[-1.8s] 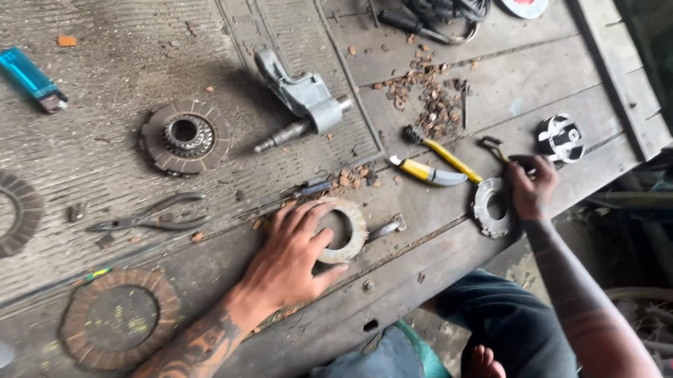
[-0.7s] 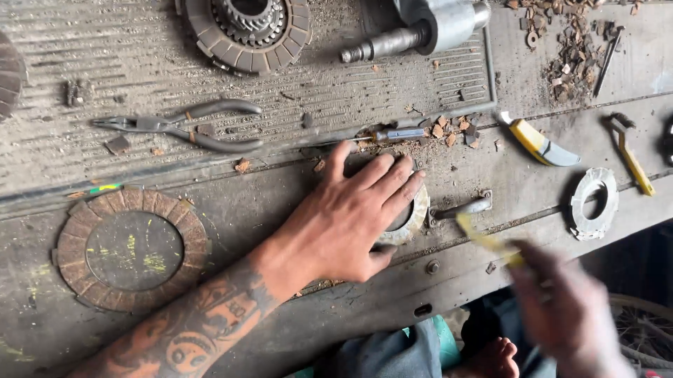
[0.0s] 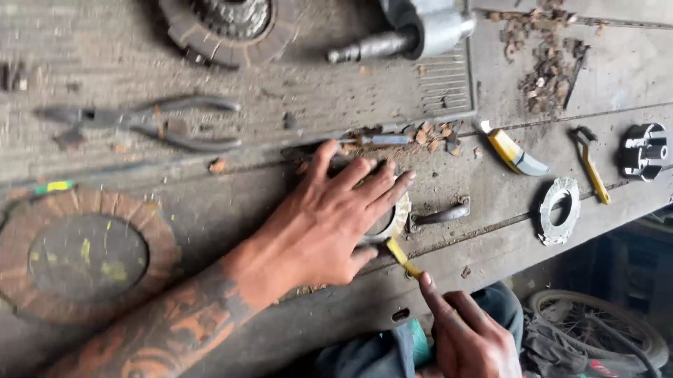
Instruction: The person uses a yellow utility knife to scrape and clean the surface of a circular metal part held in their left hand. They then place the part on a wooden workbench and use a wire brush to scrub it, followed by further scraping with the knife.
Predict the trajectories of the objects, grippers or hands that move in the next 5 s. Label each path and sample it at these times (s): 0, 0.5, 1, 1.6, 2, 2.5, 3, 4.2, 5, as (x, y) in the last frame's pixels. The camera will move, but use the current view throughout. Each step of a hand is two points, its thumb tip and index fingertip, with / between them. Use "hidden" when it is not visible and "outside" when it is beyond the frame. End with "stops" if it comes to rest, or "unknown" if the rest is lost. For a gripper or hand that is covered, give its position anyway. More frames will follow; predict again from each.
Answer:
yellow-handled wire brush: (421, 277) (422, 268) (435, 243) (416, 254) (416, 275) (422, 246) (418, 229) (416, 230) (423, 269)
left hand: (382, 254)/(411, 174) (377, 258)/(410, 175) (376, 251)/(399, 182) (372, 264)/(409, 176) (372, 267)/(409, 177) (377, 267)/(414, 168) (365, 263)/(426, 173) (366, 266)/(429, 170) (373, 269)/(423, 169)
right hand: (448, 311)/(422, 279) (442, 303)/(422, 265) (430, 275)/(417, 247) (445, 286)/(428, 251) (454, 308)/(430, 274) (447, 284)/(433, 239) (445, 264)/(429, 218) (439, 266)/(424, 219) (445, 298)/(427, 269)

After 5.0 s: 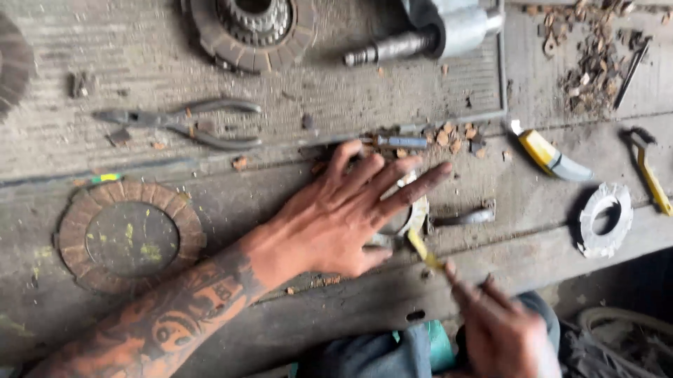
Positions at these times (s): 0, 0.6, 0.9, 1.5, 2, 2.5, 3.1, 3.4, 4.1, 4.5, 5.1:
ring-shaped metal clutch plate: (389, 212) (382, 212) (387, 212) (411, 198) (442, 207) (437, 210) (529, 268) (649, 283) (546, 297) (545, 293) (528, 275)
yellow-handled wire brush: (447, 271) (460, 245) (443, 265) (508, 309) (573, 320) (571, 336) (650, 321) (609, 358) (614, 284) (591, 288) (579, 277)
left hand: (391, 265)/(440, 168) (386, 260)/(439, 170) (387, 263)/(439, 167) (419, 244)/(408, 226) (436, 246)/(433, 227) (444, 246)/(421, 222) (536, 286)/(509, 265) (664, 303)/(632, 260) (547, 329)/(558, 300) (541, 328)/(562, 260) (526, 305)/(552, 250)
right hand: (465, 301)/(447, 270) (469, 270)/(463, 238) (459, 282)/(450, 253) (508, 310)/(494, 286) (584, 330)/(559, 327) (580, 349)/(559, 332) (654, 336)/(640, 314) outside/(596, 364) (608, 298)/(612, 275) (594, 300)/(584, 279) (586, 285)/(572, 264)

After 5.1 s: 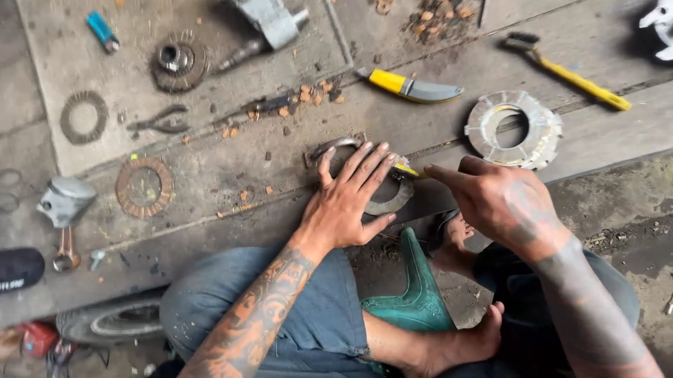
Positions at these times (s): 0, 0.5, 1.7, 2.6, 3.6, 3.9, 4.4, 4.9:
ring-shaped metal clutch plate: (382, 184) (382, 183) (373, 186) (365, 229) (347, 209) (357, 212) (363, 215) (362, 215)
yellow-handled wire brush: (442, 181) (456, 172) (474, 167) (441, 213) (425, 171) (419, 186) (421, 203) (429, 203)
left hand: (397, 215)/(394, 156) (397, 216)/(393, 154) (394, 216)/(395, 158) (386, 253)/(377, 195) (372, 246)/(346, 174) (380, 242)/(352, 178) (382, 247)/(358, 185) (381, 245)/(356, 184)
right hand: (452, 188)/(429, 169) (440, 182)/(415, 170) (436, 171)/(444, 166) (408, 212)/(415, 208) (394, 179)/(404, 174) (383, 204)/(407, 198) (382, 218)/(402, 213) (390, 211)/(408, 208)

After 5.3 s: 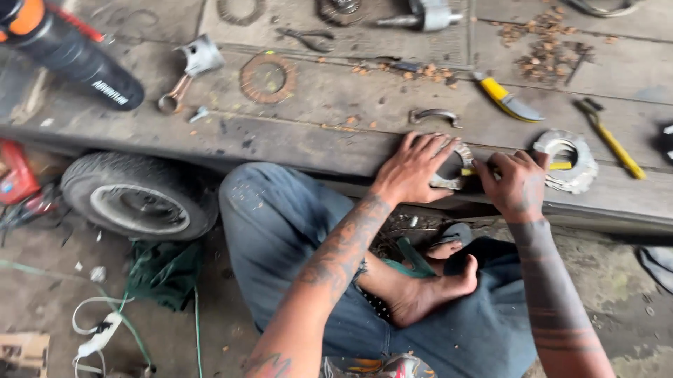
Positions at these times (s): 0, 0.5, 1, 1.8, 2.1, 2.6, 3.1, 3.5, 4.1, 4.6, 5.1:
yellow-handled wire brush: (513, 169) (511, 170) (514, 170) (507, 177) (497, 170) (508, 167) (502, 160) (520, 142) (499, 148) (506, 148) (508, 171)
right hand: (478, 165)/(492, 171) (475, 159)/(486, 171) (472, 161)/(485, 173) (470, 171)/(484, 180) (463, 164)/(478, 174) (467, 170)/(480, 175) (464, 158)/(476, 163) (477, 137)/(491, 148) (465, 145)/(478, 155) (469, 140)/(483, 152) (483, 150)/(485, 153)

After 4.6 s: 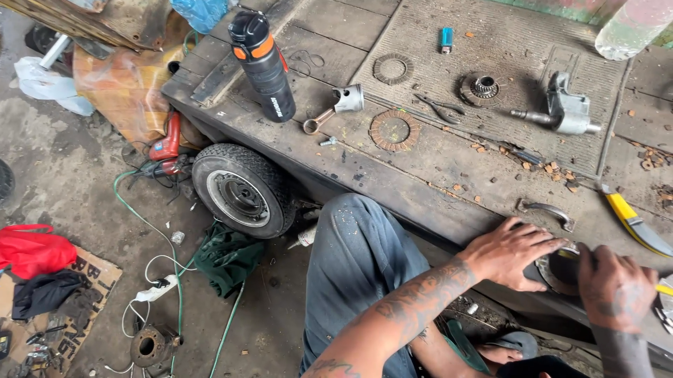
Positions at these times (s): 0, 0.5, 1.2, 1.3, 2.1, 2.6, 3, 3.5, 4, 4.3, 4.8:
ring-shaped metal clutch plate: (565, 268) (569, 265) (570, 262) (567, 261) (560, 258) (562, 262) (570, 255) (580, 259) (583, 261) (577, 258) (578, 256)
yellow-handled wire brush: (625, 271) (623, 295) (607, 276) (602, 269) (600, 285) (605, 278) (619, 276) (623, 283) (630, 288) (608, 286) (616, 288)
left hand: (545, 292)/(563, 239) (552, 288)/(569, 231) (543, 280)/(571, 230) (549, 280)/(572, 228) (552, 279)/(572, 224) (554, 278)/(570, 223) (558, 278)/(571, 221) (556, 275)/(571, 221) (554, 275)/(570, 221) (552, 276)/(569, 221) (541, 276)/(571, 223)
right hand: (580, 247)/(594, 265) (596, 263)/(597, 266) (592, 252)/(589, 252) (571, 257)/(570, 255) (572, 261)/(565, 254) (575, 258)/(564, 249) (585, 253)/(577, 249) (595, 257)/(585, 249) (604, 260)/(603, 255) (583, 265)/(580, 255) (591, 260)/(590, 257)

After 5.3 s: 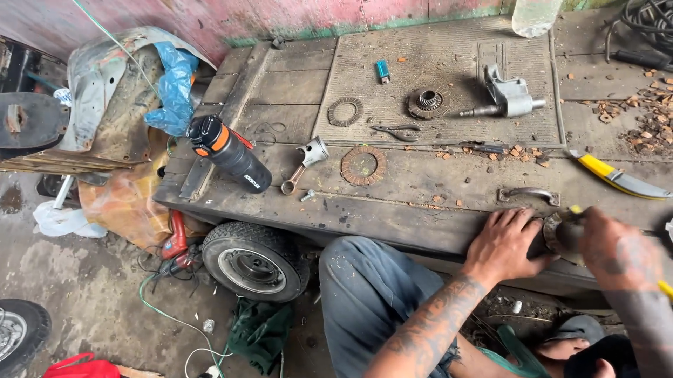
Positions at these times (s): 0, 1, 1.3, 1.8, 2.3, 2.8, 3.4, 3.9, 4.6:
yellow-handled wire brush: (626, 252) (620, 253) (610, 254) (608, 252) (604, 240) (604, 243) (633, 238) (624, 235) (613, 232)
right hand: (584, 230)/(595, 236) (581, 229)/(586, 232) (575, 228)/(570, 224) (574, 226)/(569, 223) (570, 218)/(560, 214) (573, 222)/(563, 218) (596, 215)/(585, 210) (585, 215)/(575, 207) (572, 214)/(561, 212)

